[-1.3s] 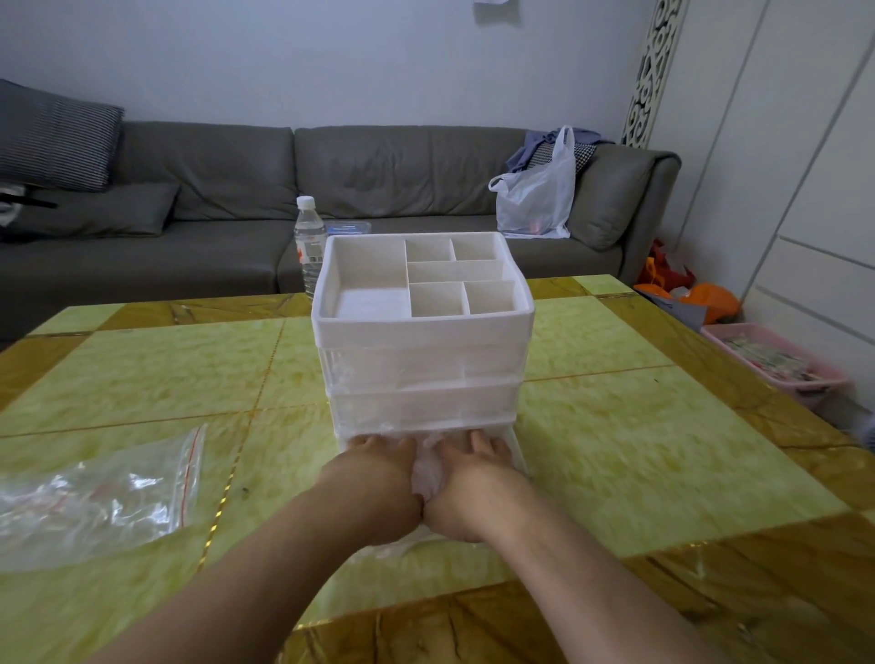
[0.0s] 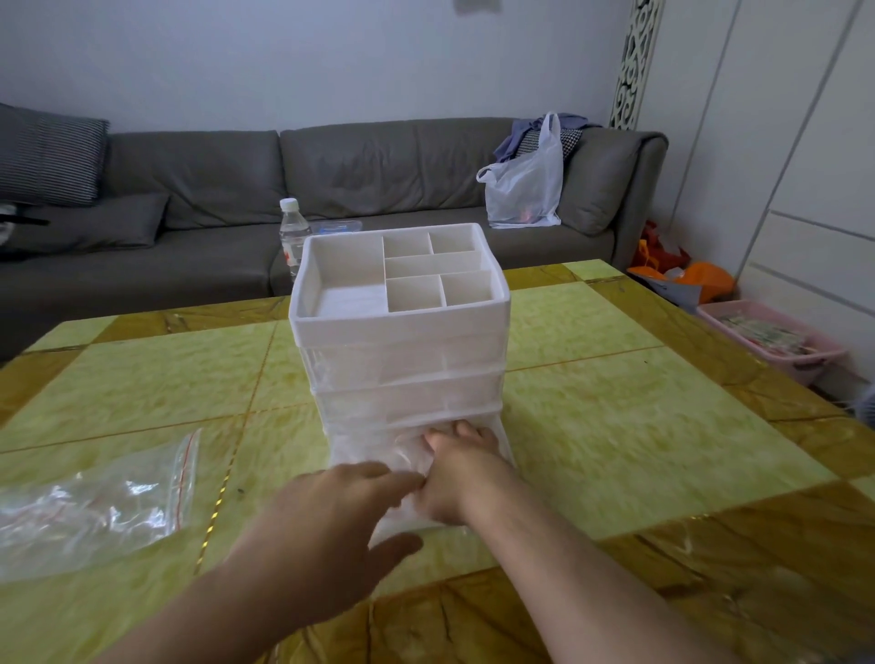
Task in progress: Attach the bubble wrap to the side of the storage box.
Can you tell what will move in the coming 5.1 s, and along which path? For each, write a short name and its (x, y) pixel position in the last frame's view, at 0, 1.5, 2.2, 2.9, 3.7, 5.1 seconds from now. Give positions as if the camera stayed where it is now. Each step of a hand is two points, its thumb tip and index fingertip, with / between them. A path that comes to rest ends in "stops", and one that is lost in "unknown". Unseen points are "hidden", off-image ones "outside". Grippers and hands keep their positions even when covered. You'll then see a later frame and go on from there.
clear plastic drawer: (417, 524) (417, 524) (417, 524) (417, 524) (415, 518) (397, 485)
left hand: (422, 535)/(426, 489) (364, 489)/(381, 481) (337, 498)/(378, 430) (334, 481)/(348, 460) (334, 485)/(369, 489) (338, 546)/(372, 483)
right hand: (420, 489)/(428, 424) (419, 489)/(385, 437) (444, 441)/(421, 435) (493, 427)/(474, 423) (491, 456)/(461, 462) (444, 483)/(423, 461)

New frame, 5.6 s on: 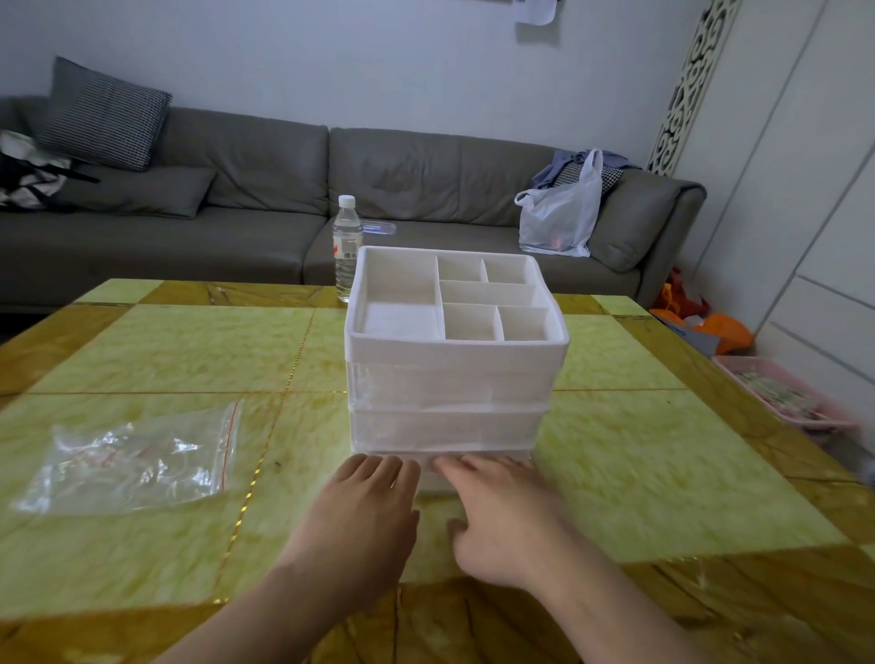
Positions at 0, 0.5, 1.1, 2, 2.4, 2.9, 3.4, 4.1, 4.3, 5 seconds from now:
clear zip bag with red stripe: (134, 461) (134, 461) (134, 461) (134, 461) (134, 461) (134, 461) (134, 461) (188, 413) (208, 370) (666, 538)
left hand: (412, 541)/(410, 502) (393, 508)/(404, 498) (346, 521)/(391, 486) (375, 465)/(361, 431) (373, 466)/(363, 434) (371, 463)/(364, 432) (362, 466)/(366, 439) (171, 415)/(175, 444) (159, 360)/(190, 375) (682, 544)/(655, 526)
right hand: (446, 515)/(425, 451) (470, 493)/(447, 455) (493, 485)/(480, 485) (505, 465)/(520, 445) (534, 455)/(538, 464) (533, 464)/(531, 466) (520, 463)/(526, 442) (468, 507)/(476, 524) (325, 466)/(344, 456) (685, 577)/(623, 569)

